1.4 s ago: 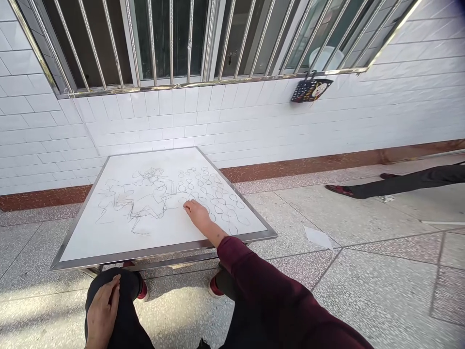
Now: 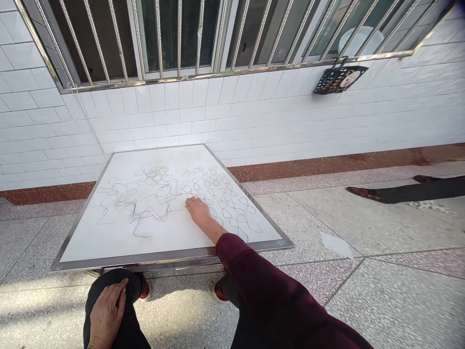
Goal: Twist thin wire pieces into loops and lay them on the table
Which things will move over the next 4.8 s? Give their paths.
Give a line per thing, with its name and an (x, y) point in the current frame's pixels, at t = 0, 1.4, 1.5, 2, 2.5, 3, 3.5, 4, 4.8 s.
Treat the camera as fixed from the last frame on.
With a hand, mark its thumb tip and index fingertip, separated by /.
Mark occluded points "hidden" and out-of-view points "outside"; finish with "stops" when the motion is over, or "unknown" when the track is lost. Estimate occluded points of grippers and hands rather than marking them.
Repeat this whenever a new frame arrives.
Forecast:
thin wire loop piece: (116, 299) (158, 296) (159, 297) (163, 292) (153, 292) (160, 290) (196, 235) (205, 177) (194, 168)
small cream stick tool: (187, 202) (165, 299) (166, 299) (171, 294) (166, 299) (167, 289) (200, 238) hidden hidden
left hand: (125, 290)/(128, 280) (156, 294)/(150, 272) (158, 296)/(150, 269) (163, 294)/(148, 261) (158, 297)/(143, 263) (160, 293)/(149, 260) (150, 251)/(146, 238) (107, 238)/(103, 232) (109, 244)/(104, 240)
right hand: (185, 203)/(186, 206) (169, 291)/(166, 285) (170, 293)/(167, 289) (177, 297)/(174, 293) (174, 302)/(169, 295) (172, 303)/(169, 304) (198, 238)/(195, 238) (208, 179)/(206, 180) (195, 167)/(198, 167)

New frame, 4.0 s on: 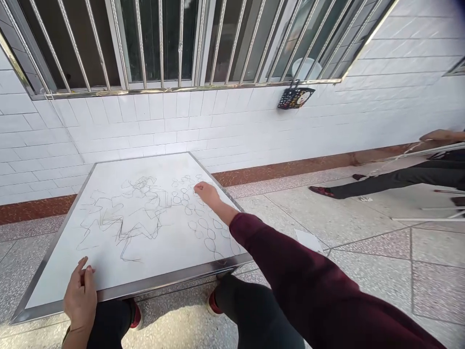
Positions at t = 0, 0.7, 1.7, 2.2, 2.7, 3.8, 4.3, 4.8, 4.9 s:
thin wire loop piece: (193, 188) (181, 178) hidden hidden hidden hidden hidden hidden hidden
thin wire piece: hidden hidden hidden hidden hidden (80, 236) (85, 248) (113, 259) (123, 271)
left hand: (88, 267)/(83, 259) (90, 274)/(84, 269) (90, 267)/(93, 256) (90, 266)/(95, 255) (92, 267)/(96, 257) (76, 248)/(73, 236) (77, 263)/(82, 245) (105, 276)/(106, 260) (114, 287)/(115, 268)
right hand: (196, 190)/(194, 191) (182, 177)/(185, 177) (163, 274)/(159, 277) (138, 260)/(135, 257) (153, 238)/(152, 235) (154, 236)/(153, 235) (154, 235)/(153, 235) (152, 239)/(149, 234) (144, 259)/(139, 252)

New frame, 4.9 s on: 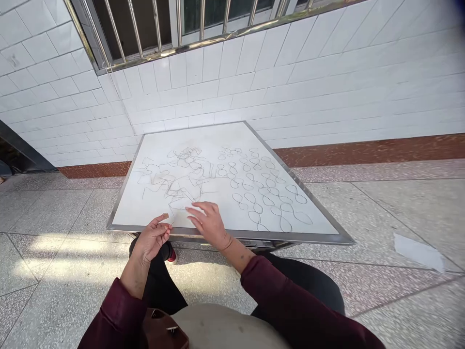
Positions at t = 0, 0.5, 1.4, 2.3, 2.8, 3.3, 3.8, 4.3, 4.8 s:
thin wire piece: (174, 217) (191, 242) (196, 261) (198, 271) (196, 272) (195, 271) (200, 273) (206, 268) (212, 263)
left hand: (169, 225)/(167, 215) (182, 237)/(181, 223) (196, 261)/(189, 236) (196, 273)/(171, 231) (197, 278)/(160, 238) (191, 275)/(193, 261) (194, 277)/(208, 258) (198, 275)/(231, 266) (198, 262)/(218, 249)
right hand: (191, 213)/(186, 208) (202, 244)/(199, 244) (205, 256)/(197, 253) (199, 266)/(195, 273) (197, 275)/(186, 272) (196, 281)/(190, 284) (204, 273)/(201, 286) (208, 263)/(206, 268) (211, 255)/(211, 262)

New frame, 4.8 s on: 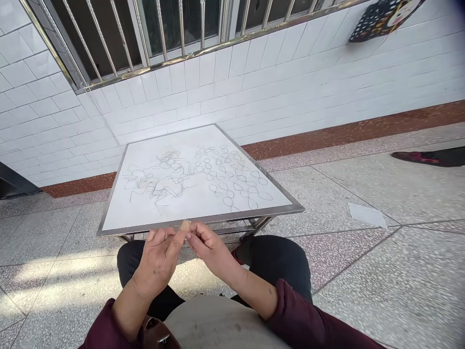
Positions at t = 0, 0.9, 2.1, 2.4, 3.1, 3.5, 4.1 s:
thin wire piece: (186, 238) (189, 237) (191, 251) (187, 243) (182, 241) (186, 237) (186, 237)
left hand: (177, 242)/(187, 223) (184, 238)/(159, 210) (188, 252)/(176, 227) (186, 246)/(173, 224) (182, 241)/(171, 225) (177, 244)/(166, 227) (169, 248)/(162, 234)
right hand: (185, 231)/(187, 239) (190, 225)/(193, 233) (193, 236)/(180, 236) (191, 234)/(180, 234) (185, 237)/(186, 242) (192, 231)/(192, 236) (192, 229)/(192, 237)

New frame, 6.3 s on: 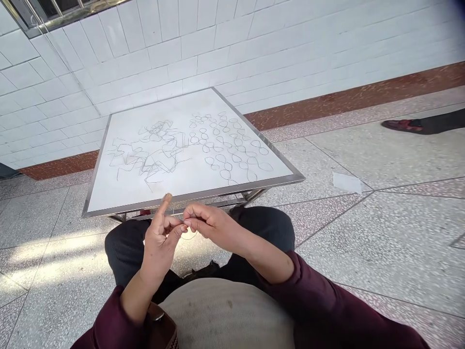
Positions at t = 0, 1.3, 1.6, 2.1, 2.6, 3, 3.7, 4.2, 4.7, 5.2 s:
thin wire piece: (185, 229) (183, 205) (187, 215) (184, 207) (178, 199) (180, 196) (184, 189) (189, 187) (187, 193) (187, 198)
left hand: (185, 223)/(168, 195) (186, 204)/(169, 183) (188, 210)/(173, 187) (181, 204)/(164, 186) (178, 193)/(163, 178) (183, 192)/(163, 173) (186, 189)/(171, 170) (181, 192)/(174, 175) (180, 201)/(173, 185) (179, 206)/(173, 193)
right hand: (186, 220)/(188, 226) (185, 197)/(177, 198) (187, 199)/(176, 201) (185, 197)/(182, 195) (187, 204)/(184, 209) (182, 200)/(178, 196) (185, 193)/(183, 195) (189, 185)/(189, 187) (189, 192)/(188, 195) (194, 189)/(184, 196)

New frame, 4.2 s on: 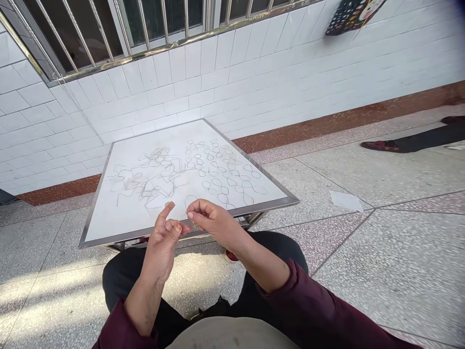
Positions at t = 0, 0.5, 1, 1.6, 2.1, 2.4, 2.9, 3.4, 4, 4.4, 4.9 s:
thin wire piece: (188, 215) (186, 222) (187, 227) (187, 233) (188, 233) (188, 236) (188, 242) (182, 253) stops
left hand: (180, 222)/(173, 203) (180, 230)/(172, 213) (179, 236)/(173, 221) (183, 244)/(176, 225) (183, 247)/(171, 224) (181, 249)/(166, 223) (182, 252)/(166, 225) (182, 249)/(171, 231) (181, 249)/(170, 230) (182, 250)/(170, 228) (176, 247)/(165, 229)
right hand: (188, 213)/(188, 215) (188, 221)/(188, 223) (193, 219)/(184, 225) (189, 232)/(183, 231) (190, 231)/(190, 234) (188, 233)/(190, 237) (189, 236)/(191, 241) (186, 247)/(185, 255) (185, 247)/(180, 254) (184, 249)/(185, 250) (182, 250)/(185, 256)

